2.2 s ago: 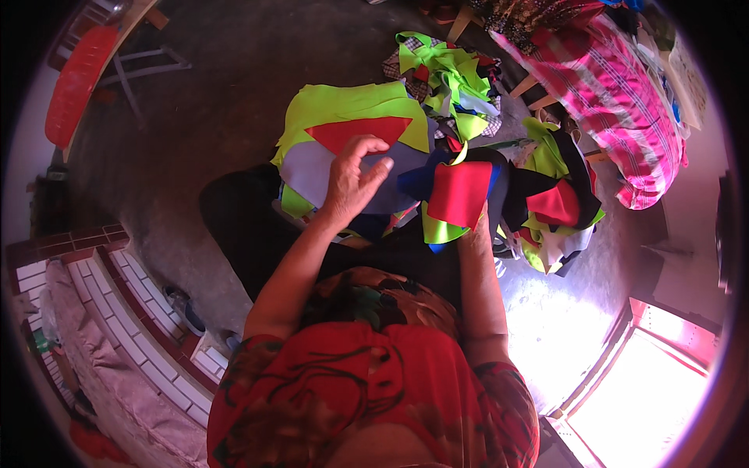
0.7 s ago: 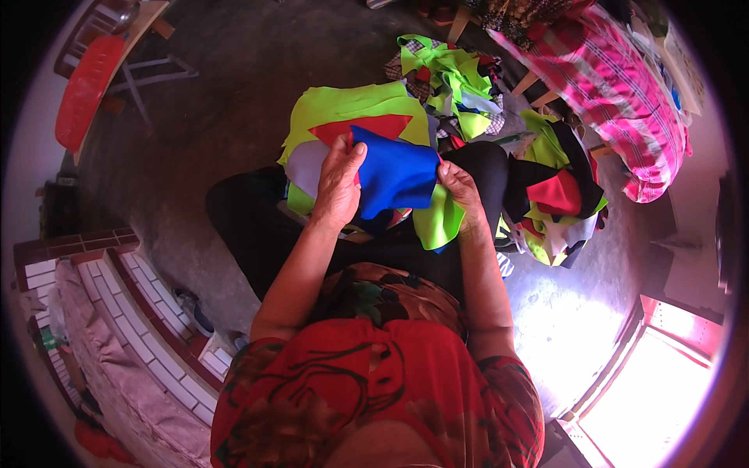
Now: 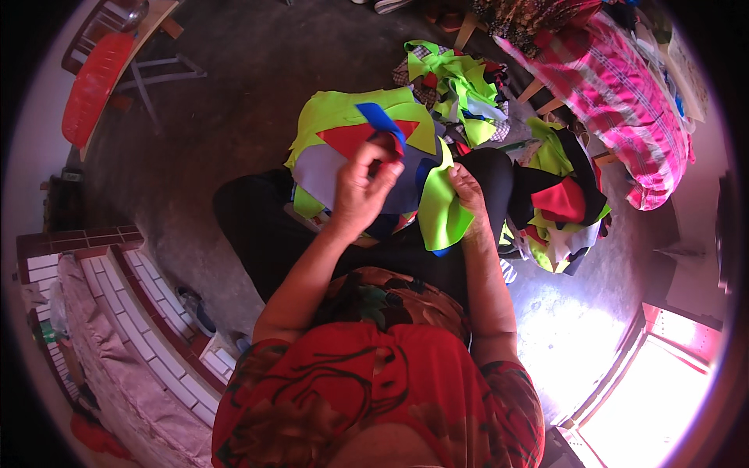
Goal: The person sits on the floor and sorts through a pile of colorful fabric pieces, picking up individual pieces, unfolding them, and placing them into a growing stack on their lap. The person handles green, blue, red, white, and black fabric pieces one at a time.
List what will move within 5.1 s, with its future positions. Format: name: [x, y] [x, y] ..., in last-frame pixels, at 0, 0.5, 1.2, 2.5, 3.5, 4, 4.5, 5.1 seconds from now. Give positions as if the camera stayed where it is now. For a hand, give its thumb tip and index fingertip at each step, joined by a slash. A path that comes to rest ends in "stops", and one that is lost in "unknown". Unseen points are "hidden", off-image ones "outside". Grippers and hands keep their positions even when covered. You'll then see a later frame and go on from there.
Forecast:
red fabric piece: [390, 145] [425, 171] [423, 183] [410, 162] stops
blue fabric piece: [379, 119] [425, 153] [429, 172] [473, 180] [449, 175] [437, 175] [360, 156] [379, 195]
small neon green fabric piece: [442, 205] [435, 223] [432, 226] [470, 220] [459, 213] [445, 222] [451, 210] [452, 211]
left hand: [398, 167]/[390, 163] [426, 194]/[424, 182] [423, 197]/[423, 185] [389, 165]/[391, 137] [403, 165]/[401, 149] [440, 198]/[432, 184] [354, 144]/[355, 139] [355, 187]/[346, 182]
right hand: [452, 169]/[445, 173] [439, 189]/[428, 173] [432, 182]/[427, 184] [506, 178]/[494, 164] [476, 170]/[472, 165] [446, 188]/[449, 182] [463, 173]/[465, 161] [464, 172]/[467, 162]

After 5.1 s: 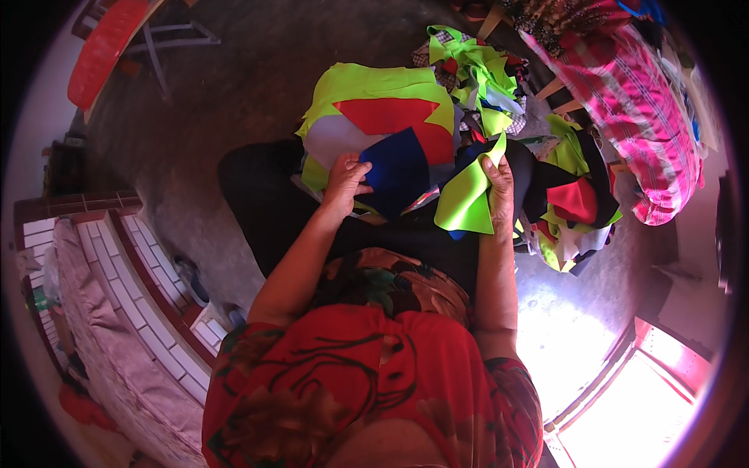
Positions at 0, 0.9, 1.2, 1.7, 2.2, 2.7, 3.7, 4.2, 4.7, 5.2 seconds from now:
blue fabric piece: [456, 234] [456, 236] [451, 243] [414, 168] [341, 132] [342, 99] [440, 121] stops
small neon green fabric piece: [468, 197] [466, 196] [453, 203] [433, 200] [468, 182] [488, 160] [490, 160] [492, 159] [481, 152] [405, 155]
left hand: [368, 162]/[360, 157] [364, 163]/[351, 147] [421, 176]/[426, 166] [414, 171]/[415, 176] [326, 122]/[330, 119] [332, 98]/[334, 85] [431, 111]/[436, 95] [432, 137]/[439, 118] [468, 132]/[468, 113] [410, 152]/[406, 139]
right hand: [485, 159]/[488, 149] [482, 159]/[483, 146] [466, 168]/[465, 156] [455, 163]/[450, 157] [501, 156]/[499, 147] [518, 135]/[515, 127] [522, 140]/[520, 133] [519, 140]/[517, 132] [506, 133]/[503, 121] [482, 133]/[474, 125]

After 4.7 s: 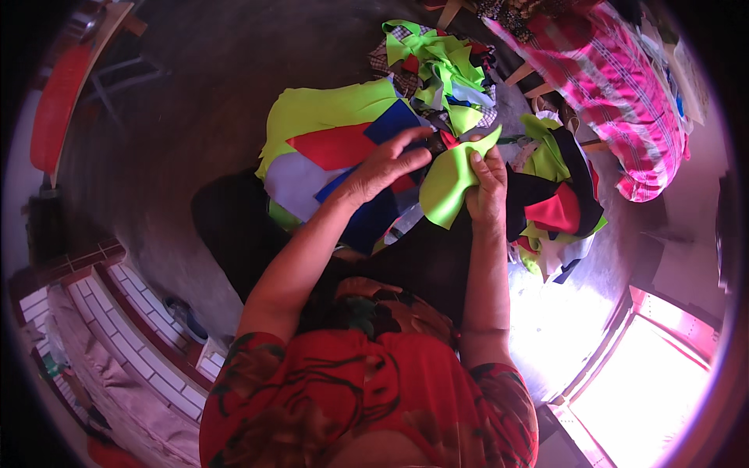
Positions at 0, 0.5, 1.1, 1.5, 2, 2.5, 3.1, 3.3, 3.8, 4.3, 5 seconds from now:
small neon green fabric piece: [449, 179] [366, 191] [296, 158] [296, 170] [297, 173] [294, 172] [311, 173] stops
left hand: [432, 161]/[432, 132] [373, 185]/[367, 169] [290, 167]/[277, 149] [290, 178]/[278, 156] [289, 182]/[275, 159] [282, 173]/[263, 149] [310, 171]/[299, 145] stops
right hand: [475, 153]/[472, 139] [449, 154]/[440, 144] [450, 154]/[440, 145] [450, 155]/[441, 145] [448, 156]/[439, 146] [436, 161]/[430, 149] [474, 207]/[475, 195] [566, 212]/[572, 207] [598, 210]/[591, 216] [546, 214]/[570, 199] [567, 163]/[588, 149]

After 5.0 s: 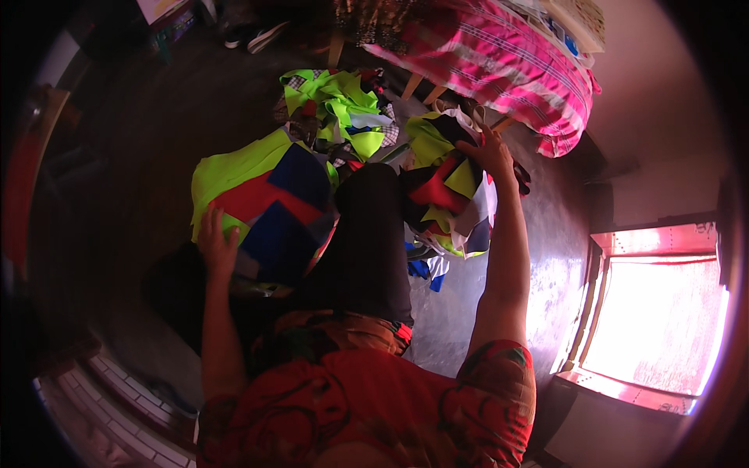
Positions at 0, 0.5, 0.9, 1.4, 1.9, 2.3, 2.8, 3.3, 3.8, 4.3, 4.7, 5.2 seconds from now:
large neon green fabric piece: [427, 139] [443, 134] [443, 135] [419, 138] [416, 138] [421, 139] [442, 140] [508, 148] [547, 119] [371, 209] [371, 204] [379, 201]
dark navy and grey fabric bunch: [454, 132] [473, 136] [486, 142] [446, 144] [423, 137] [428, 137] [463, 128] [495, 188] [482, 197] [313, 240] [304, 247] [291, 257]
left hand: [235, 229]/[221, 208] [235, 228]/[221, 208] [236, 228]/[222, 207] [237, 228]/[221, 207] [238, 228]/[222, 207] [239, 227]/[223, 208] [238, 228]/[223, 207] [237, 228]/[222, 208] [238, 227]/[222, 207] [237, 226]/[213, 205] [335, 241]/[348, 223] [348, 228]/[348, 227]
right hand: [462, 144]/[480, 124] [489, 137]/[488, 143] [510, 145]/[504, 141] [474, 150]/[469, 141] [429, 159]/[461, 141] [448, 151]/[459, 141] [482, 144]/[481, 137] [535, 156]/[538, 148] [575, 121]/[561, 101] [397, 177]/[374, 169] [396, 178]/[368, 171] [403, 177]/[378, 171]

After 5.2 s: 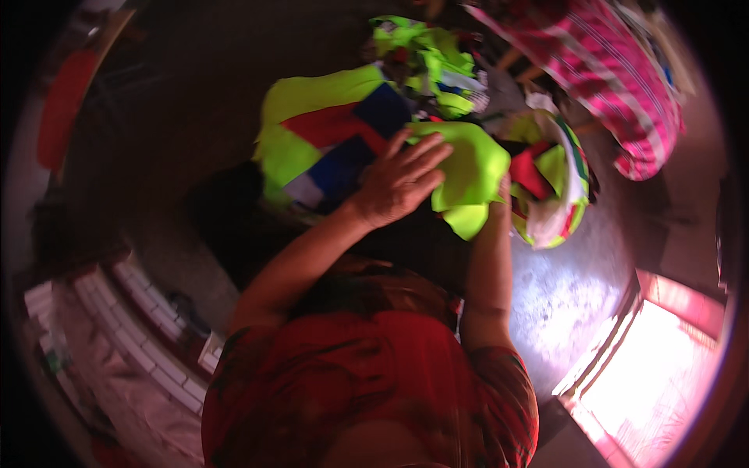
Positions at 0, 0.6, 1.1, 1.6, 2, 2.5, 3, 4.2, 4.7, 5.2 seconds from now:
large neon green fabric piece: [466, 161] [399, 164] [268, 158] [183, 90] [298, 127] [310, 134] stops
small neon green fabric piece: [466, 220] [462, 223] [446, 214] [453, 216] [454, 217] [455, 215] [456, 213] [448, 206] [452, 207] [447, 221]
dark navy and grey fabric bunch: [402, 189] [392, 193] [416, 186] [416, 179] [419, 179] [421, 177] [429, 168] [423, 152] [436, 155] [439, 159]
left hand: [431, 180]/[432, 179] [364, 122]/[369, 118] [297, 114]/[303, 105] [231, 71]/[240, 56] [292, 131]/[288, 131] [291, 139]/[277, 121] [410, 177]/[400, 145] [376, 167]/[376, 164] [431, 225]/[421, 213] [415, 251]/[416, 239]
right hand: [494, 145]/[470, 131] [461, 169]/[443, 147] [428, 172]/[427, 153] [438, 176]/[440, 161] [440, 175]/[443, 160] [444, 169]/[445, 155] [449, 158]/[446, 144] [451, 150]/[441, 138] [452, 162]/[452, 143] [460, 168]/[454, 132]

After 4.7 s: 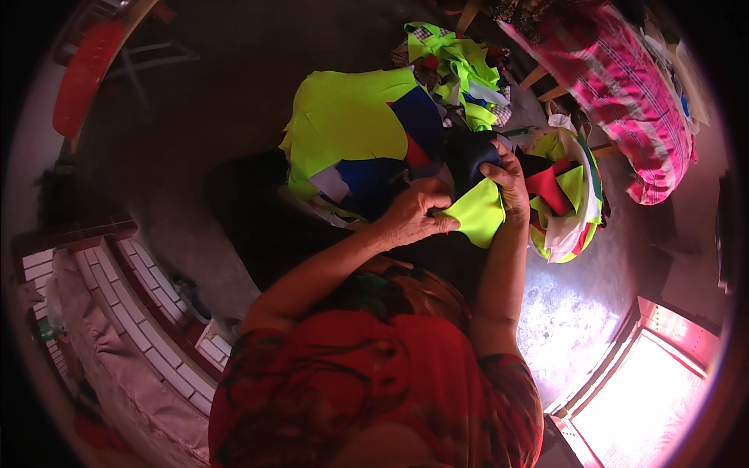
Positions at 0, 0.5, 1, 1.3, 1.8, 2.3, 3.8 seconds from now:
small neon green fabric piece: [477, 212] [471, 225] [379, 189] [405, 83] [412, 118] [406, 122] [406, 122]
dark navy and grey fabric bunch: [466, 160] [468, 164] [460, 185] [456, 181] [455, 178] [453, 174] [483, 170]
red fabric piece: hidden [445, 219] [445, 219] [445, 219] [445, 219] [445, 219] [459, 198]
left hand: [455, 228]/[446, 216] [437, 252]/[438, 241] [347, 185]/[372, 169] [371, 91]/[393, 84] [391, 116]/[386, 122] [361, 126]/[357, 116] [444, 215]/[439, 192]
right hand: [481, 169]/[482, 150] [487, 175]/[484, 140] [459, 181]/[453, 172] [452, 184]/[447, 177] [453, 187]/[449, 177] [457, 182]/[452, 175] [505, 158]/[506, 146]

